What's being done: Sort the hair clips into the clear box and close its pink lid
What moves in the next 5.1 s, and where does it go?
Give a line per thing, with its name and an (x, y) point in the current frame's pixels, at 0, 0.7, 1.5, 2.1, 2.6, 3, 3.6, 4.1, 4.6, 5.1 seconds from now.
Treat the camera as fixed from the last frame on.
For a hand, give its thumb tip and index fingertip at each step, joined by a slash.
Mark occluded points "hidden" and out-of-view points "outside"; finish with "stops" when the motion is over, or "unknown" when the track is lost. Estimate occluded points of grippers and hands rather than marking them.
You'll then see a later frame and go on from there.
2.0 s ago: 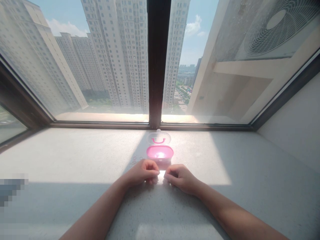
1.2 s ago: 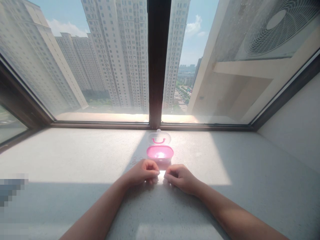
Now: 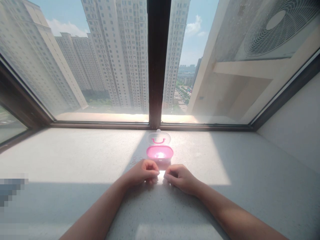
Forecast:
left hand: (159, 174)/(157, 175) (158, 174)/(156, 175) (159, 174)/(157, 175) (160, 174)/(156, 176) (161, 174)/(157, 176) (161, 175)/(157, 176) (163, 177)/(160, 178) (165, 176)/(163, 177) stops

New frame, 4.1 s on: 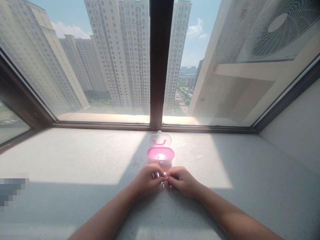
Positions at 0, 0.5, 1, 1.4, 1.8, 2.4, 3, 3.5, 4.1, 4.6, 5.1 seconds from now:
right hand: (168, 179)/(165, 185) (167, 179)/(165, 188) (166, 177)/(167, 188) (166, 178)/(167, 188) (166, 177)/(160, 178) (166, 176)/(163, 179) (165, 177)/(166, 181) stops

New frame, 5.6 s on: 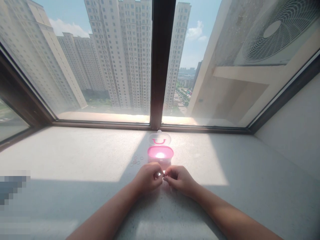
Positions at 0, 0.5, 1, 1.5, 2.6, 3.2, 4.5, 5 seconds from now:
small dark hair tie: (163, 175) (164, 172) (170, 142) (169, 149) stops
small pale pink hair tie: hidden hidden hidden hidden (139, 157) (141, 160) (159, 169) (159, 169)
left hand: (159, 177)/(159, 179) (162, 174)/(163, 175) (165, 177)/(167, 175) (163, 179)/(166, 181) (137, 155)/(139, 154) (140, 160)/(141, 160) (159, 169)/(157, 172) (161, 167)/(157, 170)
right hand: (163, 179)/(165, 180) (163, 174)/(165, 177) (172, 143)/(173, 146) (171, 150)/(170, 153) (158, 184)/(156, 186) (158, 183)/(155, 185) (157, 172)/(162, 180) (157, 171)/(161, 177)

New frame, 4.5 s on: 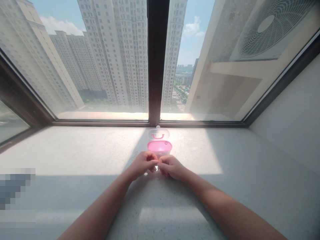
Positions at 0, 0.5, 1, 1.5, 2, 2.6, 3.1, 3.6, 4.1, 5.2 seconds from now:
small pale pink hair tie: (158, 162) (159, 162) (160, 164) (159, 167) (159, 169) (159, 167) stops
left hand: (159, 162)/(157, 165) (160, 161)/(157, 163) (161, 162)/(156, 168) (161, 168)/(156, 174) (162, 171)/(156, 179) (160, 169)/(155, 173) (161, 169)/(154, 174) (160, 168)/(155, 174) stops
right hand: (157, 165)/(162, 172) (156, 164)/(161, 169) (159, 165)/(162, 170) (158, 168)/(161, 171) (159, 171)/(163, 175) (159, 167)/(162, 171) (158, 171)/(160, 180) (159, 172)/(160, 178) (163, 169)/(167, 173) (162, 167)/(166, 170)

